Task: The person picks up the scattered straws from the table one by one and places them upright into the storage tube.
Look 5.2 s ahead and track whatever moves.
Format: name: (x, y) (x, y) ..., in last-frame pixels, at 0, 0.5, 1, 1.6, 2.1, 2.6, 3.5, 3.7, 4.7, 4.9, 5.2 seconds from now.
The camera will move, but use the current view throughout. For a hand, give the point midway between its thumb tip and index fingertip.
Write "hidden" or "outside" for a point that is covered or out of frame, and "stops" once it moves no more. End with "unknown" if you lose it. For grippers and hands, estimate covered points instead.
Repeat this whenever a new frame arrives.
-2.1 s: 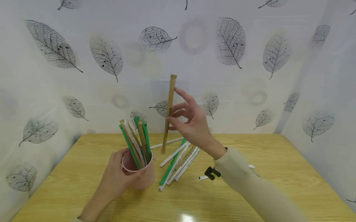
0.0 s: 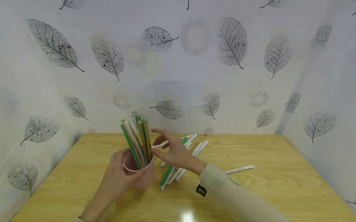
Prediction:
white wrapped straw: (166, 143) (173, 141) (182, 147) (190, 149) (193, 136) (186, 133) (159, 124) (158, 122) (147, 139) (146, 141) (145, 146)
right hand: (152, 142) (163, 141) (174, 152) (184, 151) (184, 134) (183, 122) (164, 109) (161, 109) (145, 128) (145, 133) (144, 142)

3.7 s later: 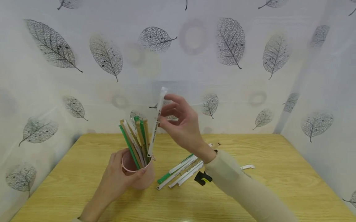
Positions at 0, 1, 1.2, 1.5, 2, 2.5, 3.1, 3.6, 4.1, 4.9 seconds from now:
white wrapped straw: (156, 123) (145, 139) (145, 142) (144, 146) (146, 147) (149, 142) stops
white wrapped straw: (197, 167) (197, 167) (197, 167) (197, 167) (197, 167) (197, 167) (197, 167) (200, 168) (200, 169) (197, 153)
right hand: (160, 109) (144, 128) (144, 133) (143, 142) (145, 144) (158, 145) (190, 170) (195, 179) (192, 177) (188, 153)

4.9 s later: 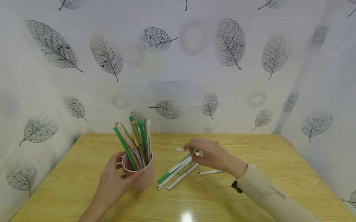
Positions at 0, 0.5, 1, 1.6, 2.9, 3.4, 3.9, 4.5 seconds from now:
white wrapped straw: (196, 152) (178, 121) (156, 126) (150, 137) (148, 141) stops
right hand: (188, 153) (181, 115) (160, 116) (152, 131) (148, 145) (163, 145) (181, 164) (184, 169)

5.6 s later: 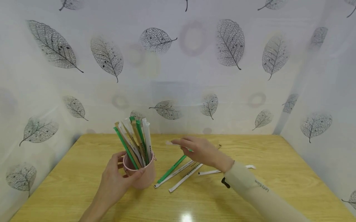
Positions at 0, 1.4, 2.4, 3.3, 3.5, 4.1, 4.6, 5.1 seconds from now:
white wrapped straw: (186, 148) (160, 121) (149, 134) (147, 144) (147, 146) (149, 142) stops
white wrapped straw: (217, 171) (217, 171) (217, 171) (217, 171) (217, 171) (217, 171) (217, 171) (226, 170)
right hand: (177, 146) (161, 104) (149, 121) (147, 140) (147, 142) (161, 141) (198, 165) (211, 173)

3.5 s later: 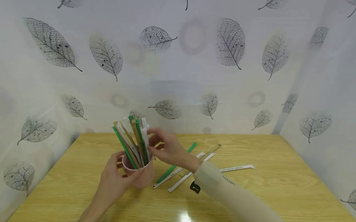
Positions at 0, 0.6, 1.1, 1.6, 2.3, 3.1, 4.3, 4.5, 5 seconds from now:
white wrapped straw: (227, 170) (227, 170) (227, 170) (226, 170) (224, 164) (196, 138) (153, 127) (149, 134) (147, 142)
right hand: (147, 142) (160, 141) (197, 164) (210, 173) (208, 160) (193, 123) (155, 109) (150, 116) (148, 133)

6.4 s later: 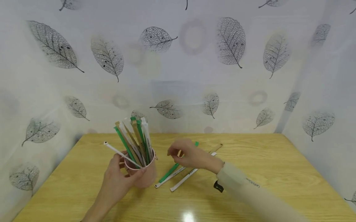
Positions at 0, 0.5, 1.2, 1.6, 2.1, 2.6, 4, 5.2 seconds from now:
white wrapped straw: (192, 172) (193, 170) (196, 172) (196, 172) (196, 169) (192, 147) (152, 133) (151, 142)
right hand: (170, 158) (187, 184) (185, 181) (184, 182) (184, 174) (178, 142) (152, 119) (149, 136)

